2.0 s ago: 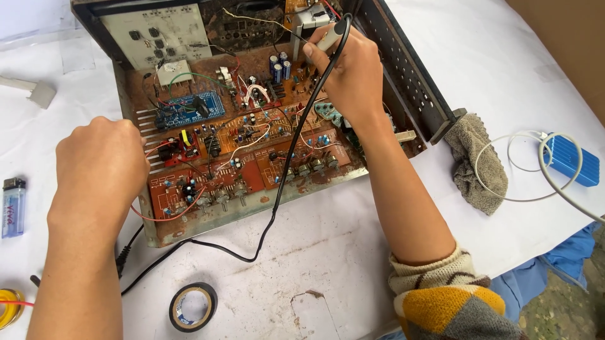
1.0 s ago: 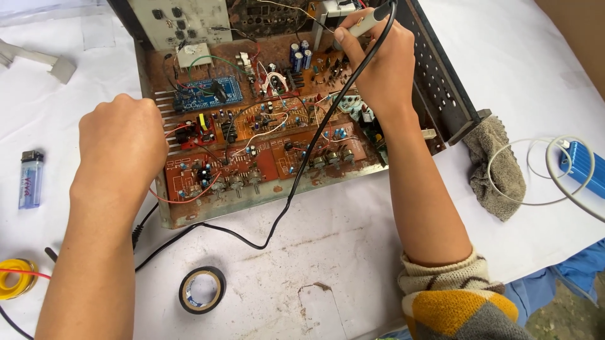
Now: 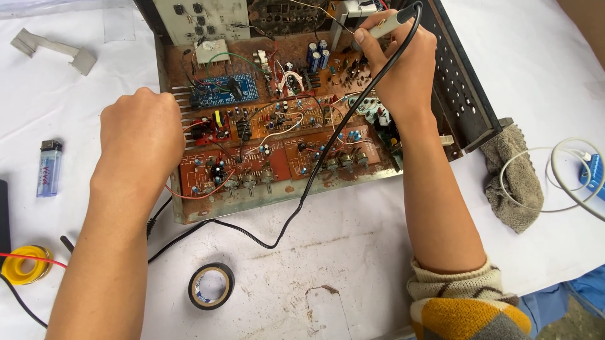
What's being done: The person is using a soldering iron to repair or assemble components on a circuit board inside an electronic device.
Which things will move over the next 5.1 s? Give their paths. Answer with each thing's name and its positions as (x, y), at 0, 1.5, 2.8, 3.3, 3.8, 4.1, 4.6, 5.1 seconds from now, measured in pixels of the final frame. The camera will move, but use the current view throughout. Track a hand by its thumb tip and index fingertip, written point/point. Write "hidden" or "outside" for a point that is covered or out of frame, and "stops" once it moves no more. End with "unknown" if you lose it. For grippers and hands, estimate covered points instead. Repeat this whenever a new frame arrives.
right hand: (360, 27)/(380, 70) (354, 31)/(356, 47) (350, 32)/(352, 38) (352, 33)/(354, 42) (351, 32)/(353, 44) (356, 31)/(357, 43) (353, 34)/(370, 70) (350, 37)/(351, 45)

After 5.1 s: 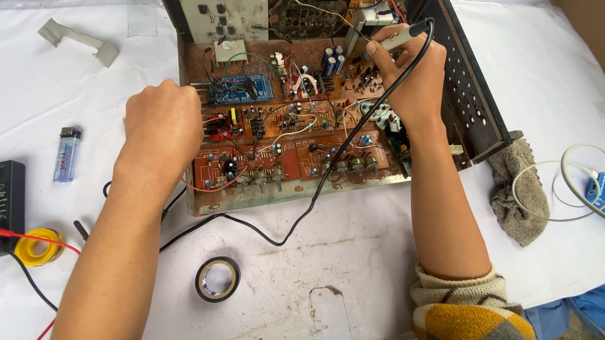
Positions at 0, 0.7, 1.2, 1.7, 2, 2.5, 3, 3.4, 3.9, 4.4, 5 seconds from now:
soldering iron with white handle and black cord: (393, 41) (391, 41) (429, 25) (445, 23) (451, 23) (442, 37) (440, 39) (440, 41) stops
right hand: (370, 43)/(370, 50) (371, 44)/(384, 75) (400, 22)/(402, 31) (424, 20)/(449, 48) (425, 32)/(425, 33) (428, 52)/(432, 62) (426, 47)/(421, 47) (427, 48)/(423, 49) (431, 53)/(421, 50) (430, 56)/(417, 53) (423, 53)/(421, 56)

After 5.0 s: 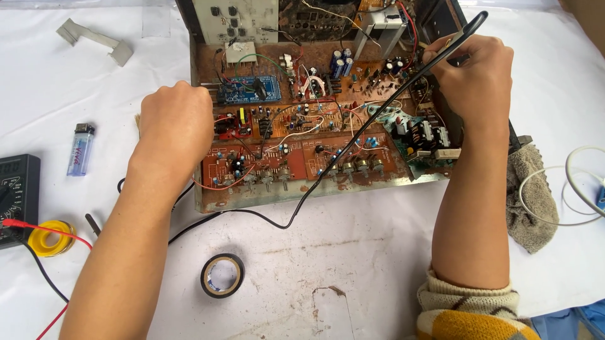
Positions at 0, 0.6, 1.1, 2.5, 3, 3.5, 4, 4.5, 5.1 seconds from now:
soldering iron with white handle and black cord: (448, 49) (450, 47) (446, 44) (445, 25) (332, 68) (312, 30) (322, 4) (323, 16) (320, 15)
left hand: (182, 126)/(195, 128) (184, 121)/(193, 127) (177, 125)/(185, 129) (186, 122)/(198, 125) (184, 119)/(200, 128) (191, 119)/(206, 121) (186, 122)/(202, 128) (189, 124)/(207, 133) (191, 122)/(208, 126)
right hand: (430, 58)/(428, 60) (432, 53)/(427, 55) (433, 58)/(436, 69) (415, 28)/(417, 29) (296, 74)/(305, 65) (283, 44)/(289, 52) (306, 2)/(316, 16) (308, 21)/(316, 15) (302, 19)/(309, 18)

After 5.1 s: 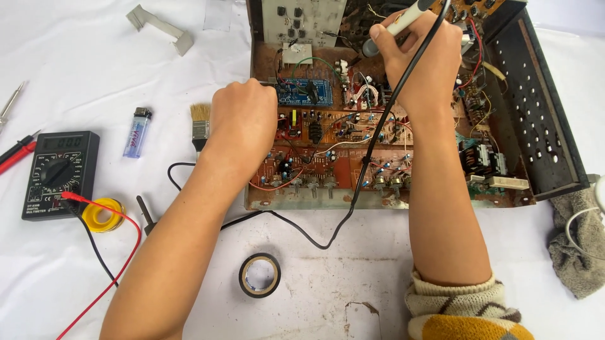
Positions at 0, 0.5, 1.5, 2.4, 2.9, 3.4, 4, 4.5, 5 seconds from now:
soldering iron with white handle and black cord: (395, 25) (396, 27) (400, 21) (376, 23) (351, 38) (352, 39) (380, 16) (493, 59) (399, 254)
left hand: (245, 118)/(261, 124) (245, 119)/(261, 127) (241, 118)/(254, 130) (237, 118)/(251, 127) (238, 121)/(255, 125) (242, 121)/(258, 125) (243, 116)/(259, 122) (243, 107)/(257, 116) (255, 104)/(242, 120)
right hand: (376, 28)/(382, 28) (378, 29)/(383, 27) (381, 24)/(385, 30) (351, 29)/(353, 31) (328, 42)/(330, 41) (328, 47)/(331, 46) (345, 6)/(351, 17) (447, 20)/(438, 18) (379, 272)/(393, 248)

